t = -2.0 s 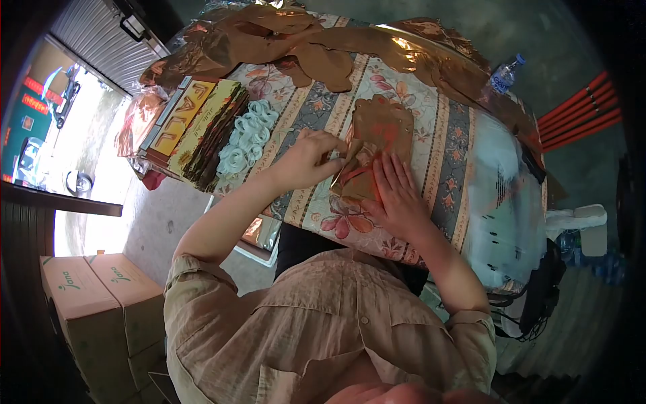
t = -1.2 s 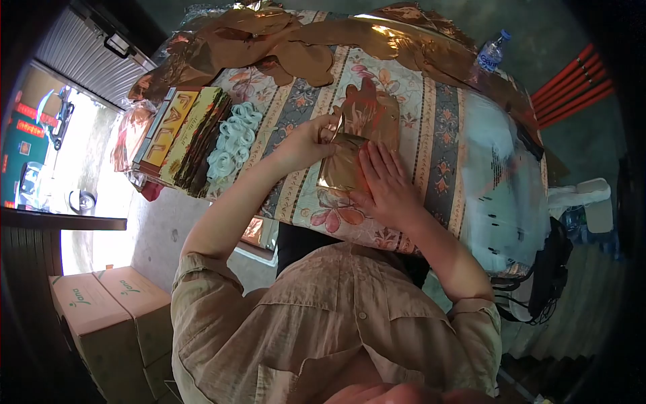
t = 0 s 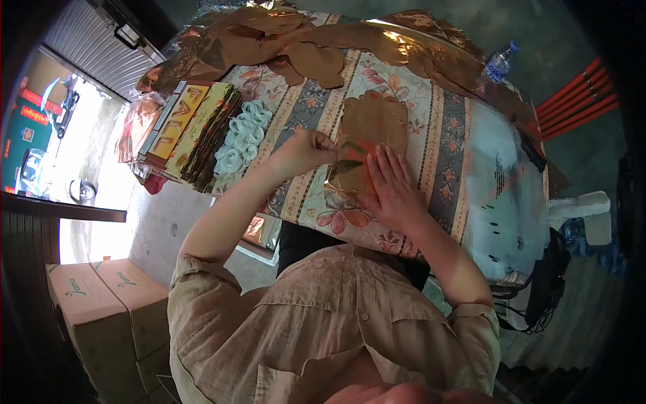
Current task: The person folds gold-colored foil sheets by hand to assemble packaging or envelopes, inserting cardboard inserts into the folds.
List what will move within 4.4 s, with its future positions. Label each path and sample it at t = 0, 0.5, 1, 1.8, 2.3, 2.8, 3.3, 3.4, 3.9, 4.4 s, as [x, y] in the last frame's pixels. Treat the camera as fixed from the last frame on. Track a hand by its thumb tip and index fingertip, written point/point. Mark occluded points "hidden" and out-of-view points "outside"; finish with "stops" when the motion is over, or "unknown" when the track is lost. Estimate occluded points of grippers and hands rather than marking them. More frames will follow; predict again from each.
left hand: [332, 157]/[331, 156] [340, 152]/[343, 146] [340, 152]/[343, 135] [329, 157]/[335, 141] [331, 157]/[340, 141] [335, 154]/[340, 119] [346, 143]/[354, 126] [351, 165]/[367, 147] unknown
right hand: [361, 194]/[373, 153] [360, 194]/[374, 153] [360, 194]/[374, 153] [360, 195]/[373, 155] [360, 194]/[374, 153] [360, 194]/[374, 154] [359, 196]/[374, 156] [358, 196]/[375, 155] [381, 179]/[383, 151] [378, 190]/[388, 153]

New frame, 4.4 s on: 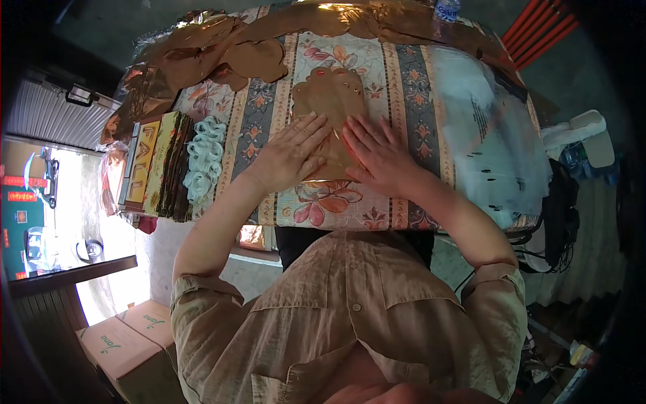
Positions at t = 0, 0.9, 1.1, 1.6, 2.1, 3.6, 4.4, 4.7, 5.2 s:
gold foil cutout sheet: [332, 126] [328, 126] [327, 126] [327, 126] [327, 126] [329, 145] [335, 164] [335, 165] [328, 169]
left hand: [321, 160]/[328, 126] [302, 177]/[311, 136] [300, 158]/[309, 128] [302, 112]/[287, 99] [305, 110]/[291, 108] [292, 132]/[291, 131] [314, 182]/[322, 161] [312, 182]/[319, 164] [311, 186]/[319, 167]

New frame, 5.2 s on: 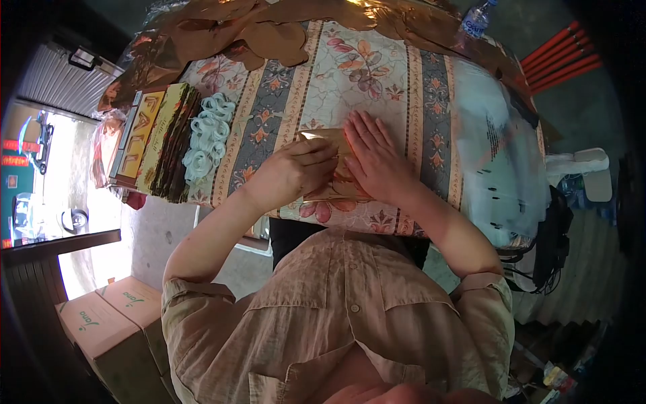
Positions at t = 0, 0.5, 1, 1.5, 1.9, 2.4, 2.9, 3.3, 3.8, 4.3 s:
left hand: [321, 181]/[332, 162] [308, 191]/[326, 171] [293, 136]/[300, 126] [294, 137]/[299, 130] [295, 137]/[295, 134] [300, 137]/[299, 134] [296, 142]/[296, 135] [298, 140]/[300, 132] [297, 141]/[297, 136] [282, 143]/[299, 129]

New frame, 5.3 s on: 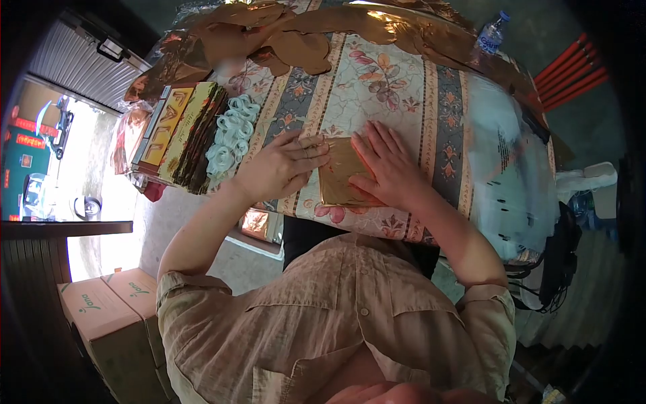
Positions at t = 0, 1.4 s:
gold foil cutout sheet: [346, 173] [354, 129]
left hand: [302, 173]/[328, 158] [319, 157]/[317, 170]
right hand: [353, 178]/[357, 133] [428, 132]/[386, 134]

